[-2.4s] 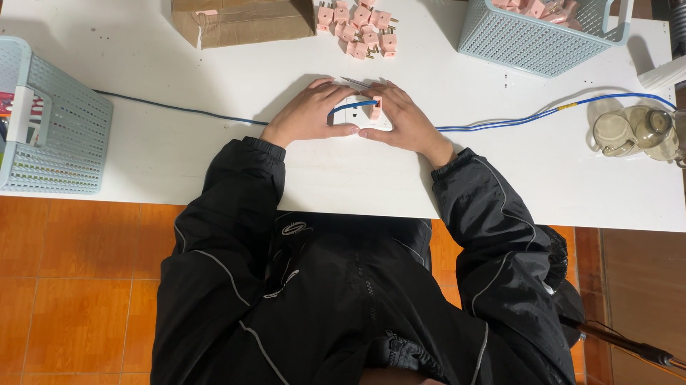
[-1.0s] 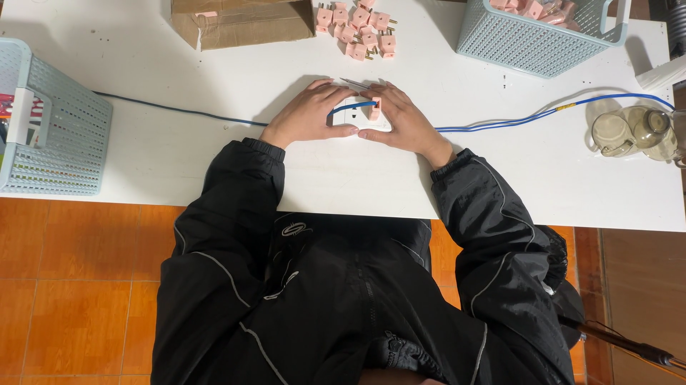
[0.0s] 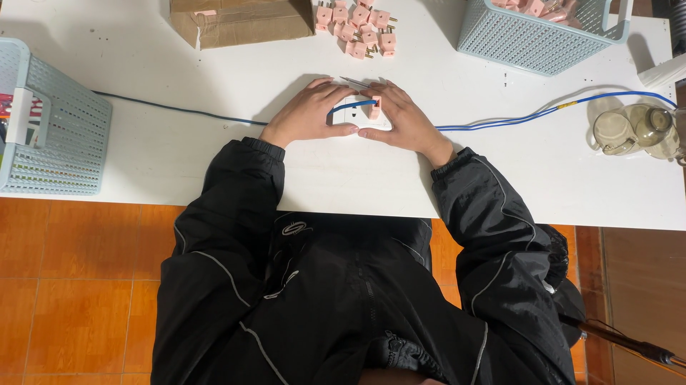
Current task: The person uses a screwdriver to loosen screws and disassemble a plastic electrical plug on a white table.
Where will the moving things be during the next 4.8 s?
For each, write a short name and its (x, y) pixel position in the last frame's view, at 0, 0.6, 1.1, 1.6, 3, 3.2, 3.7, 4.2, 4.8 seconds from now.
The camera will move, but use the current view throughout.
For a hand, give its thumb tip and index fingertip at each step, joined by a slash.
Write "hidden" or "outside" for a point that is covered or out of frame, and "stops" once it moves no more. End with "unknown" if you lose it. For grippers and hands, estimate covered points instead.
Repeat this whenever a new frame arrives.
right hand: (356, 134)/(360, 94) (356, 134)/(360, 94) (356, 134)/(360, 93) (356, 133)/(360, 92) (355, 134)/(360, 94) (356, 134)/(360, 94) (366, 118)/(366, 96) stops

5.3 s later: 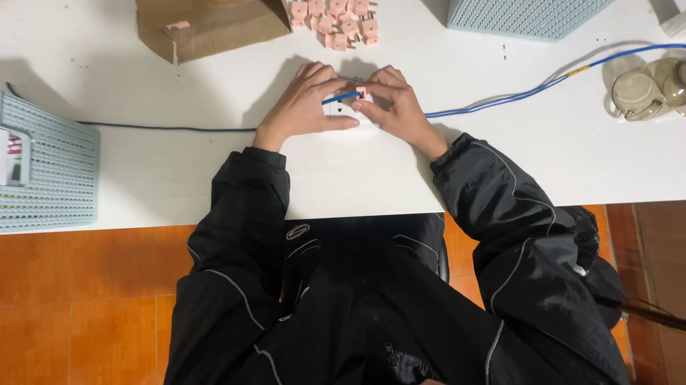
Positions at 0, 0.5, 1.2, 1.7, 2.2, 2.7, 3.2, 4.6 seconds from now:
pink plug with blue cable: (360, 95) (358, 97) (360, 100) (361, 98) (362, 97) (362, 93) (364, 93) (327, 63)
white socket box: (347, 110) (345, 108) (345, 112) (346, 112) (346, 111) (348, 111) (348, 110) (414, 42)
left hand: (355, 124)/(353, 88) (352, 124)/(351, 84) (350, 128)/(354, 80) (354, 130)/(355, 80) (354, 130)/(354, 80) (355, 127)/(355, 77) (356, 128)/(353, 75) (301, 59)/(303, 61)
right hand: (354, 104)/(349, 85) (346, 114)/(348, 88) (346, 119)/(344, 91) (349, 111)/(347, 90) (349, 110)/(346, 88) (354, 102)/(353, 94) (352, 103)/(351, 90) (411, 54)/(429, 26)

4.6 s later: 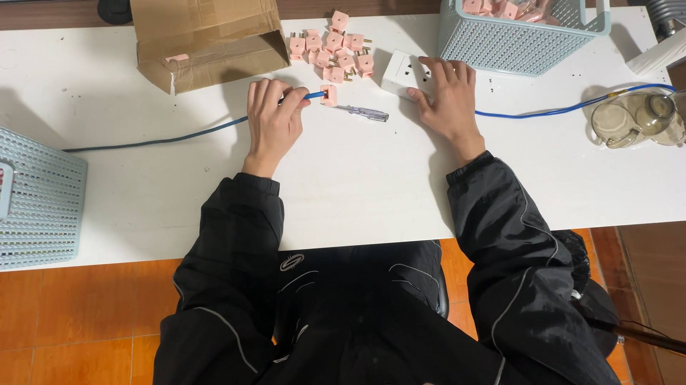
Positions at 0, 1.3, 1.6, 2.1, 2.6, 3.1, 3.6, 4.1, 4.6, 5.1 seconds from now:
pink plug with blue cable: (329, 95) (355, 103) (349, 110) (344, 110) (340, 121) (338, 121) (343, 129) (344, 131) (345, 134) (347, 139)
clear-handled screwdriver: (364, 112) (376, 96) (367, 111) (363, 113) (367, 79) (388, 90) (380, 89) (358, 106) (352, 113) (343, 117)
left hand: (304, 91)/(305, 93) (332, 110)/(328, 105) (324, 119)/(324, 93) (345, 122)/(348, 110) (335, 128)/(348, 117) (339, 129)/(342, 116) (346, 139)/(345, 122) (348, 139)/(342, 127) (348, 144)/(345, 134) (354, 148)/(338, 141)
right hand: (407, 87)/(423, 62) (352, 101)/(356, 101) (340, 109)/(354, 111) (340, 116)/(348, 111) (375, 91)/(372, 70) (376, 91)/(383, 89) (382, 95)/(402, 62) (359, 114)/(367, 89) (352, 121)/(362, 96) (342, 121)/(342, 96)

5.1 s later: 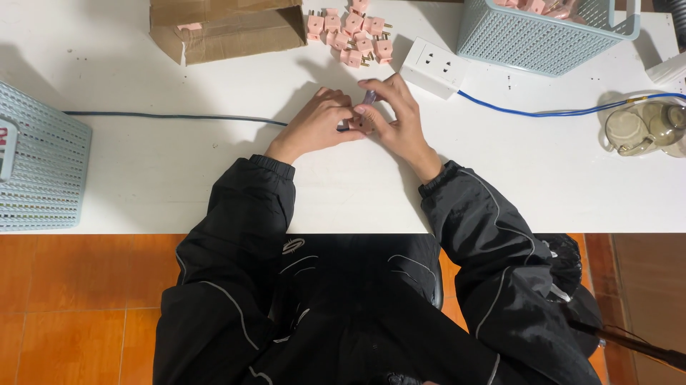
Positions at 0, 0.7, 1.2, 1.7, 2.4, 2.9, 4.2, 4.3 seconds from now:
right hand: (359, 106)/(362, 80) (360, 113)/(355, 92) (366, 106)/(361, 86) (364, 106)/(359, 87) (363, 108)/(359, 87) (367, 106)/(362, 84) stops

